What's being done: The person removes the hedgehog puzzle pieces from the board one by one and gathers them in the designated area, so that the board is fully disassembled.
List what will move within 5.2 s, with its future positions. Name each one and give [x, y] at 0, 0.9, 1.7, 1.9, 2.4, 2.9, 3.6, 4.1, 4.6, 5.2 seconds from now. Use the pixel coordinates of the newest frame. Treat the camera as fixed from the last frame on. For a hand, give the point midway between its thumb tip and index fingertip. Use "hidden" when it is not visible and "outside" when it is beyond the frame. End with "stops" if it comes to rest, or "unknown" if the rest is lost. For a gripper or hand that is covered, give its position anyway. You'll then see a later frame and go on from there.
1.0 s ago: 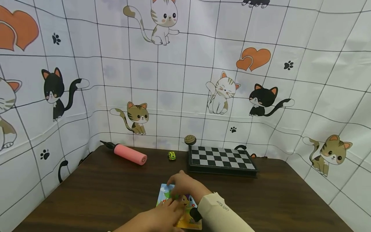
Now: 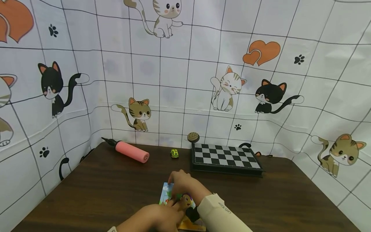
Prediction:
blue and green corner puzzle piece: [169, 189] [223, 188] stops
green and purple sky-edged puzzle piece: [182, 191] [182, 191] [178, 188] [177, 187] [174, 185] [172, 186] [176, 185] [239, 189] [243, 191] [243, 191]
hedgehog puzzle board: [183, 206] [182, 205] [176, 198] stops
right hand: [169, 189] [223, 181] [172, 183] [169, 186] [167, 187] [167, 185] [171, 178] [230, 180] unknown

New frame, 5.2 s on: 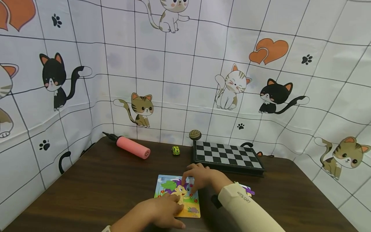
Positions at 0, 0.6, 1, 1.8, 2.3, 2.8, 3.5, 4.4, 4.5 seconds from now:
pink butterfly corner puzzle piece: [190, 184] [189, 183] [196, 180] [267, 193] stops
purple spikes and red flower puzzle piece: [163, 192] [163, 192] [163, 192] [163, 192] [164, 193] [164, 194] [164, 193] [228, 206] [228, 206]
left hand: [183, 217] [183, 216] [183, 216] [184, 216] [174, 205] [162, 210] [162, 208] [164, 206] [164, 206]
right hand: [185, 189] [184, 187] [194, 171] [258, 184] [213, 172] [166, 182] [160, 185] [218, 196] [220, 196]

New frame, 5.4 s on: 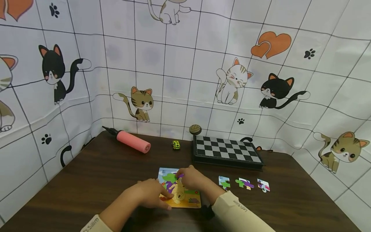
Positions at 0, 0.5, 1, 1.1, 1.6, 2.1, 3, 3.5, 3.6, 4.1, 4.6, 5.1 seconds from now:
tan hedgehog torso puzzle piece: [180, 184] [180, 180] [197, 185] [214, 190] [251, 203] stops
tan and green flowered puzzle piece: [192, 188] [192, 188] [192, 188] [192, 188] [192, 188] [192, 188] [193, 185] [259, 190] [269, 199] [268, 203] stops
orange corner puzzle piece with red apple: [174, 197] [174, 197] [174, 197] [174, 197] [174, 197] [174, 197] [174, 197] [174, 197] [174, 197] [174, 197] [174, 197] [166, 188]
hedgehog puzzle board: [179, 188] [179, 188] [179, 188] [179, 188] [179, 188] [179, 188] [179, 188] [180, 181] stops
left hand: [170, 202] [170, 202] [170, 202] [170, 202] [174, 204] [177, 205] [181, 209] [181, 201] [181, 199] [172, 201] [168, 203] [168, 203]
right hand: [177, 178] [176, 176] [196, 173] [211, 177] [246, 187] [199, 178] [187, 178] [249, 182] [259, 189] [260, 185] [190, 174] [167, 182]

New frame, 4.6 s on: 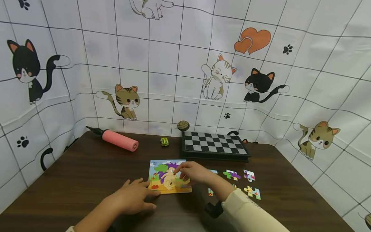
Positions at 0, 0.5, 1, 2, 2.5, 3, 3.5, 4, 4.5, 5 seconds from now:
orange corner puzzle piece with red apple: [155, 186] [154, 185] [155, 182] [215, 203] [214, 209] stops
yellow hedgehog feet puzzle piece: [170, 187] [170, 187] [170, 187] [170, 187] [170, 187] [170, 187] [170, 179] [185, 177] [242, 209] [239, 213]
right hand: [178, 169] [156, 179] [155, 177] [212, 192] [203, 179] [168, 175] [164, 179] [182, 170] [233, 200] [219, 187]

